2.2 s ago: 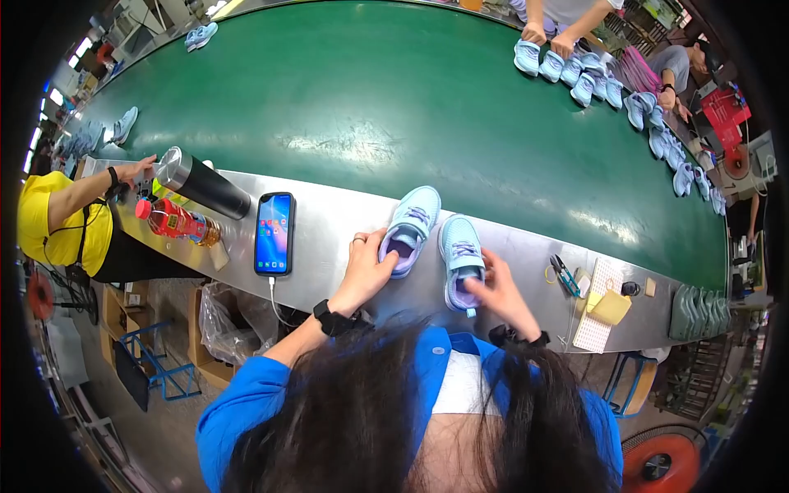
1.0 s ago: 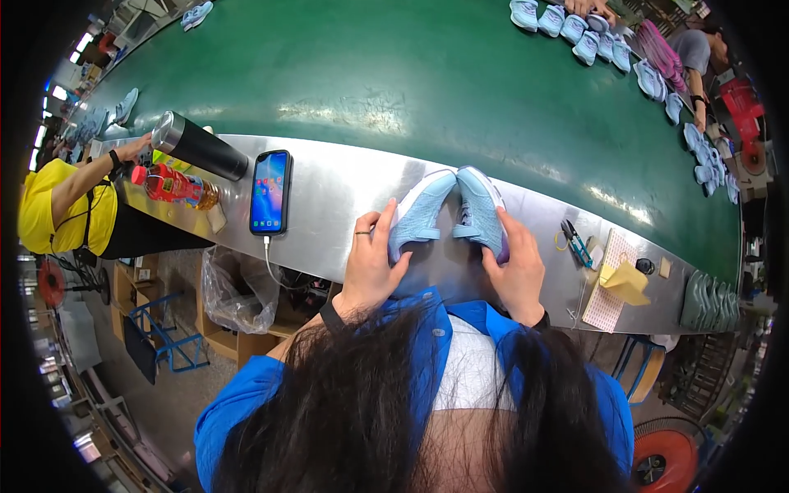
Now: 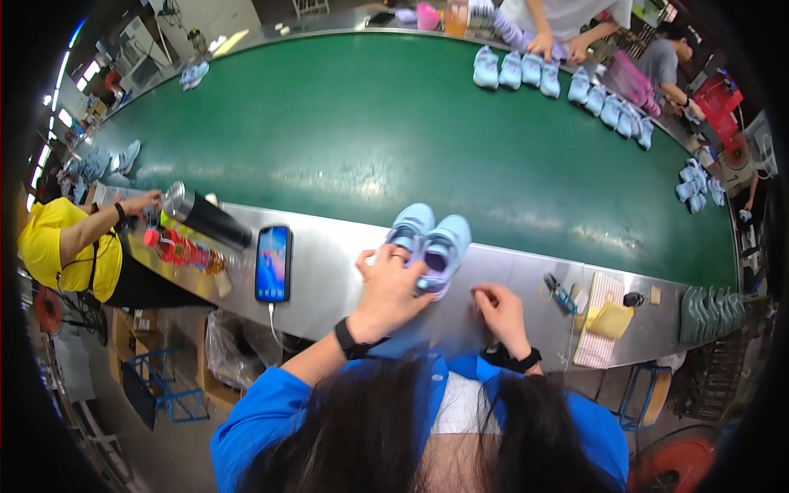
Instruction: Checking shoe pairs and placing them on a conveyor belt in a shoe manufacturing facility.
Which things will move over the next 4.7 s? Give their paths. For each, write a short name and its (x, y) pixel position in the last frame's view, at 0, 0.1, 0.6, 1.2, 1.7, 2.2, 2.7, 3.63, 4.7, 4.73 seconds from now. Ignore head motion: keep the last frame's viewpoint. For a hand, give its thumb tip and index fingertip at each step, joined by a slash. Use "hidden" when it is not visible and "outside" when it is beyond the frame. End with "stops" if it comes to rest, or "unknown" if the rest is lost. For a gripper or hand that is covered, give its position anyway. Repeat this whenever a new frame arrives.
light blue sneaker, left shoe: (408, 234) (372, 205) (285, 144) stops
light blue sneaker, right shoe: (443, 254) (408, 220) (313, 147) stops
light blue sneaker, left shoe: (510, 70) (510, 70) (510, 70) (477, 46) (492, 257) (477, 285) (462, 273) (449, 271) (299, 147) (299, 147)
light blue sneaker, right shoe: (486, 68) (486, 68) (486, 68) (457, 59) (518, 290) (509, 305) (497, 297) (487, 295) (335, 149) (335, 149)
teal thread snips: (560, 293) (560, 293) hidden hidden hidden (566, 291) (519, 292) (509, 288) (562, 293) (562, 293)
left hand: (430, 295)/(423, 271) (395, 262)/(386, 236) (402, 206)/(402, 209) (412, 218)/(408, 222) (433, 269)/(425, 241) (461, 338)/(458, 309) (470, 340)/(456, 319) (469, 342)/(458, 318) (391, 219)/(380, 189) (398, 230)/(388, 201)
right hand: (480, 295)/(477, 292) (482, 286)/(478, 284) (489, 134)/(494, 125) (473, 99)/(479, 93) (489, 246)/(474, 235) (569, 298)/(576, 295) (514, 297)/(521, 298) (509, 291)/(511, 292) (540, 331)/(545, 319) (542, 327)/(547, 315)

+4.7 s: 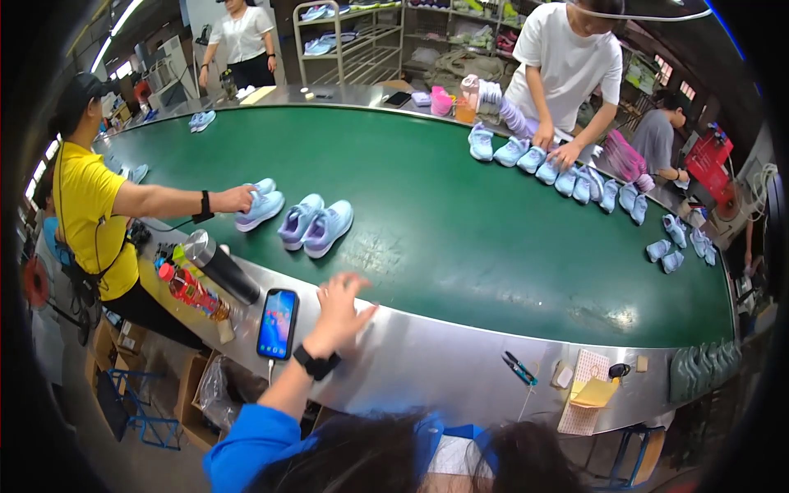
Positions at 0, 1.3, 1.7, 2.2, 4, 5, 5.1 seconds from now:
left hand: (371, 306)/(364, 281) (416, 372)/(422, 353) (444, 398)/(460, 388) (458, 480)/(474, 481) (159, 262)/(166, 198) (199, 444)/(144, 394) (221, 487)/(162, 473)
right hand: (503, 397)/(509, 387) (536, 443)/(538, 436) outside (464, 492)/(474, 472) (709, 380)/(731, 323) unknown

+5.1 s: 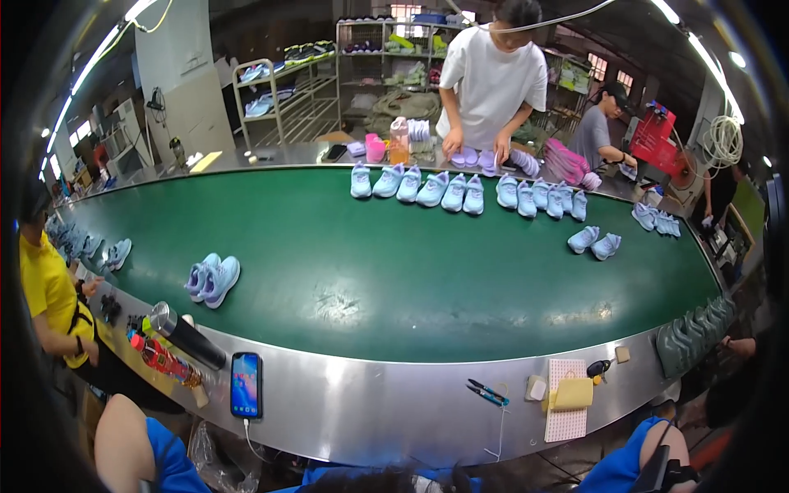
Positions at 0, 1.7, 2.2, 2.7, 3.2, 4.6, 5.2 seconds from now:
light blue sneaker, left shoe: (388, 181) (388, 181) (388, 181) (368, 180) (341, 260) (371, 248) (373, 260)
light blue sneaker, right shoe: (360, 181) (360, 181) (360, 181) (347, 183) (379, 287) (410, 246) (400, 256)

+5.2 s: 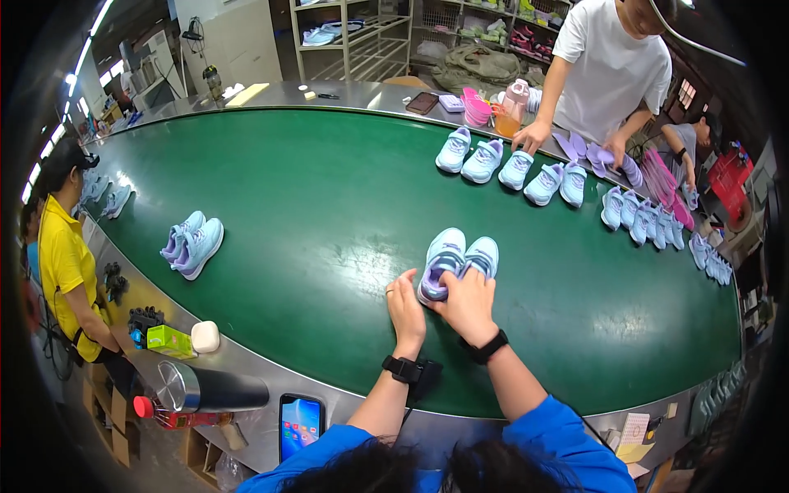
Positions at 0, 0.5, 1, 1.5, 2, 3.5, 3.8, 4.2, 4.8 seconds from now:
light blue sneaker, left shoe: (443, 264) (261, 255) stops
light blue sneaker, right shoe: (478, 263) (305, 250) stops
light blue sneaker, left shoe: (482, 160) (482, 160) (470, 157) (436, 256) (445, 274) (493, 279) (491, 275) (357, 254) (323, 285)
light blue sneaker, right shoe: (454, 149) (454, 149) (440, 147) (466, 286) (481, 300) (530, 285) (529, 273) (404, 236) (376, 275)
light blue sneaker, right shoe: (517, 169) (517, 169) (517, 169) (517, 169) (517, 169) (517, 169) (517, 169) (517, 169) (500, 164)
left hand: (399, 281)/(410, 275) (388, 292)/(384, 289) (409, 293)/(408, 292) (388, 286)/(383, 279) (433, 294)/(423, 282) (474, 294)/(472, 292) (467, 292)/(465, 287) (438, 315)/(444, 302) (477, 303)/(482, 300)
right hand: (432, 305)/(445, 284) (325, 242)/(330, 218) (442, 162)/(468, 162) (501, 247)/(495, 228) (490, 314)/(496, 301) (545, 306)/(554, 288) (492, 322)/(501, 295) (372, 304)/(379, 260) (489, 172)/(515, 174)

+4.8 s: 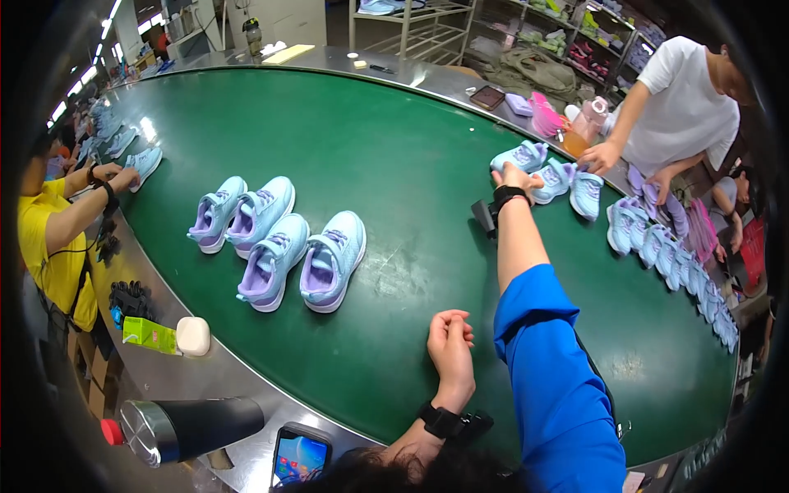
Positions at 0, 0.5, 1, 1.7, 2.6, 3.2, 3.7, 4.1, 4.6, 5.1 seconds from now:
light blue sneaker, left shoe: (554, 180) (508, 270) (520, 317) (543, 304) (569, 309) (555, 321) (422, 278) (375, 298) stops
light blue sneaker, right shoe: (519, 158) (516, 311) (540, 341) (589, 326) (586, 319) (588, 325) (476, 279) (434, 311) stops
light blue sneaker, left shoe: (620, 228) (620, 228) (620, 228) (620, 228) (620, 228) (620, 228) (620, 228) (620, 228) (608, 210) (584, 317)
light blue sneaker, right shoe: (587, 195) (587, 195) (587, 195) (587, 195) (587, 195) (587, 195) (587, 195) (587, 195) (580, 202) (606, 359)
left hand: (454, 314)/(462, 312) (436, 307)/(436, 298) (499, 335)/(490, 310) (521, 353)/(521, 301) (544, 335)/(547, 313) (492, 328)/(500, 318) (509, 325)/(513, 322) (542, 337)/(539, 339) (550, 343)/(545, 343) (550, 335)/(542, 327)
right hand: (507, 166)/(535, 174) (557, 302)/(552, 276) (536, 363)/(556, 342) (584, 358)/(603, 329) (614, 355)/(593, 336) (542, 372)/(562, 348) (434, 341)/(458, 301) (578, 211)/(588, 214) (591, 227)/(607, 222) (626, 320)/(623, 299)

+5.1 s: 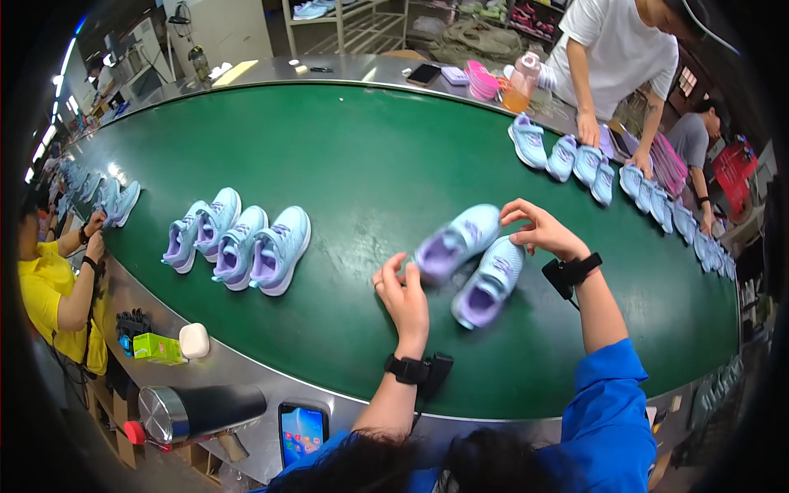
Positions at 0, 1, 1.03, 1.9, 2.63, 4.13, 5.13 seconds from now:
light blue sneaker, left shoe: (457, 243) (504, 276) (504, 276) (531, 259) (509, 277) (309, 249) (309, 249)
light blue sneaker, right shoe: (488, 282) (544, 279) (545, 279) (563, 266) (543, 276) (347, 247) (347, 247)
light blue sneaker, left shoe: (562, 158) (562, 158) (562, 158) (562, 158) (562, 158) (524, 215) (566, 275)
light blue sneaker, right shoe: (528, 141) (528, 141) (528, 141) (528, 141) (528, 141) (533, 259) (596, 282)
left hand: (416, 265)/(411, 259) (481, 303)/(488, 279) (481, 304)/(487, 280) (506, 288)/(502, 263) (445, 282)/(459, 276) (453, 291)/(457, 285) (533, 295)/(542, 284)
right hand: (516, 240)/(507, 218) (546, 303)/(530, 291) (549, 302)/(532, 290) (585, 303)/(572, 277) (506, 325)/(519, 305) (560, 244)/(557, 226) (585, 302)/(570, 291)

